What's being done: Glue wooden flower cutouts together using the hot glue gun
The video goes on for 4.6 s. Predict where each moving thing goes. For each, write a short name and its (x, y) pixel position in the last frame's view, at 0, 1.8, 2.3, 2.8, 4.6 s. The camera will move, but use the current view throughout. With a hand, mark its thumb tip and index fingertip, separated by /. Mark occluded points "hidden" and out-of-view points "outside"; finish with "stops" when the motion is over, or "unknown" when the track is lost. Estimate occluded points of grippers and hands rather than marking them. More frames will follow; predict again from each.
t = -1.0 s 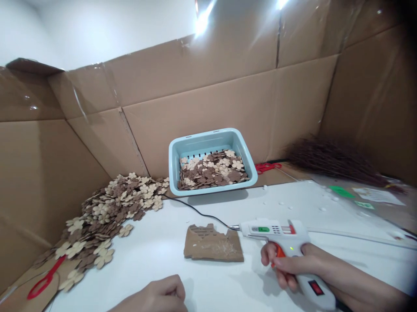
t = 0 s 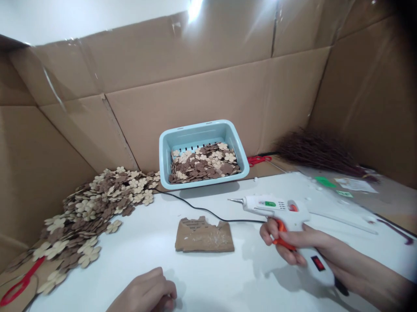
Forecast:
white hot glue gun: (288, 218) (287, 219) (282, 224) (280, 226) (276, 226)
brown wooden flower cutout: (169, 303) (158, 277) (138, 225) hidden hidden
left hand: (167, 292)/(173, 303) (159, 279)/(164, 259) (141, 224)/(139, 219) (111, 174)/(111, 175) (216, 287)/(230, 299)
right hand: (274, 233)/(274, 239) (264, 233)/(268, 242) (261, 238)/(263, 247) (261, 245)/(263, 252) (257, 243)/(260, 249)

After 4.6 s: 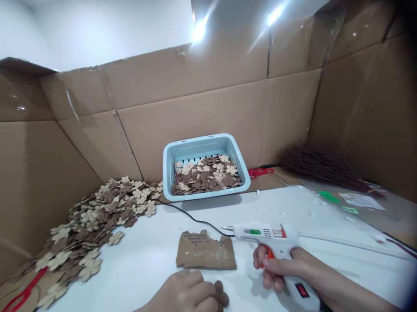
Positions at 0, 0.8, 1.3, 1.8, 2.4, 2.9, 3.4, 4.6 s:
white hot glue gun: (278, 243) (280, 246) (274, 280) (271, 286) (273, 289) (274, 288) (274, 284) (275, 284)
brown wooden flower cutout: hidden hidden (175, 246) (195, 260) hidden hidden (185, 260) (197, 268)
left hand: (218, 306)/outside (185, 183)/(185, 178) (181, 243)/(182, 242) (206, 293)/(204, 257) outside/(219, 263) (218, 311)/(220, 263) (190, 269)/(194, 261) (203, 264)/(209, 261)
right hand: (259, 259)/(263, 266) (259, 263)/(265, 274) (258, 289)/outside (253, 301)/outside (253, 306)/outside (253, 304)/outside (260, 309)/outside (254, 302)/outside

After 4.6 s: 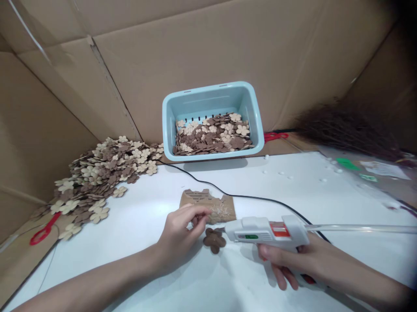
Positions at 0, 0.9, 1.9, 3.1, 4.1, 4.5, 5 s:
white hot glue gun: (276, 237) (277, 236) (300, 222) (266, 224) (264, 226) (269, 223) (275, 210)
brown wooden flower cutout: (197, 220) (203, 224) (214, 236) (215, 234) (219, 235) (220, 237) hidden
left hand: (204, 217)/(210, 215) (206, 222)/(212, 221) (203, 239)/(214, 239) (209, 249)/(223, 249) (214, 250)/(226, 251) (218, 256)/(229, 253) (215, 252)/(217, 248)
right hand: (253, 250)/(272, 277) (255, 244)/(263, 257) (278, 226)/(283, 251) (249, 218)/(244, 239) (246, 222)/(244, 243) (249, 216)/(248, 236) (254, 204)/(256, 223)

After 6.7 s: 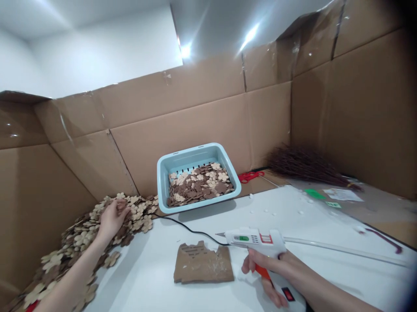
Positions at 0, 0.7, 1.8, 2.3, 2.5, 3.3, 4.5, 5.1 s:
white hot glue gun: (263, 248) (264, 248) (260, 248) (262, 248) (264, 249) (265, 289) (265, 305) (271, 307)
brown wooden flower cutout: hidden hidden hidden hidden hidden (167, 264) (178, 260) (179, 270)
left hand: (133, 208)/(126, 206) (212, 175)/(209, 173) (210, 293)/(205, 304) (190, 184)/(187, 180) (189, 184)/(187, 180) (173, 262)/(172, 263) (180, 269)/(181, 257) (184, 270)/(185, 267)
right hand: (241, 245)/(247, 272) (245, 245)/(253, 277) (242, 247)/(249, 277) (245, 251)/(250, 277) (245, 251)/(251, 279) outside outside outside

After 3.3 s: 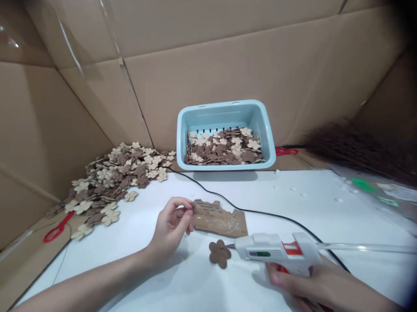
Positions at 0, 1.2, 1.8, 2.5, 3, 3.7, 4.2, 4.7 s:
white hot glue gun: (287, 257) (284, 268) (287, 270) (285, 267) (287, 268) (291, 268) (285, 271) hidden
brown wooden flower cutout: (184, 212) (194, 211) (194, 220) (205, 232) (204, 233) hidden hidden hidden
left hand: (190, 212)/(189, 212) (195, 219)/(198, 210) (199, 220)/(201, 218) (207, 234)/(213, 231) (207, 234)/(214, 234) (210, 238)/(219, 235) stops
right hand: (260, 274)/(283, 296) (258, 279)/(271, 277) (260, 281)/(260, 266) (260, 281)/(264, 274) unknown

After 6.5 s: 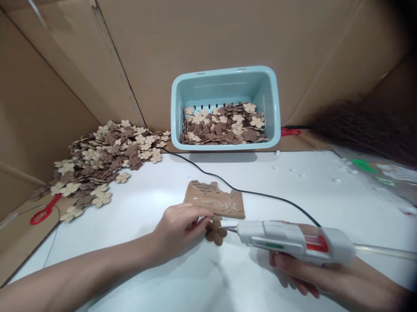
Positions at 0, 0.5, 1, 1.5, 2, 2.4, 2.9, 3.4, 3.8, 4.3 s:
white hot glue gun: (302, 244) (308, 228) (306, 225) (282, 225) (274, 223) (275, 221) (275, 220) (282, 220) (294, 219) (295, 217)
brown wooden flower cutout: (216, 233) (218, 233) (220, 231) (222, 230) (220, 229) (221, 229) (220, 228) (218, 230) (212, 241) (211, 241)
brown wooden flower cutout: (214, 222) (218, 228) (220, 227) (222, 226) (220, 226) (221, 226) (221, 226) (218, 228) (213, 239) (211, 239)
left hand: (208, 221)/(218, 220) (215, 234)/(224, 227) (216, 237)/(220, 231) (215, 239)/(222, 231) (214, 239)/(223, 233) (216, 239)/(225, 233) (219, 241)/(225, 239) (213, 244)/(226, 244) (209, 247)/(217, 237) (220, 250)/(220, 240)
right hand: (265, 253)/(271, 260) (275, 238)/(284, 252) (273, 235)/(280, 249) (256, 224)/(251, 241) (253, 226)/(249, 244) (255, 225)/(252, 243) (252, 224)/(245, 233) (257, 222)/(255, 240) (268, 218)/(265, 237) (267, 215)/(267, 234)

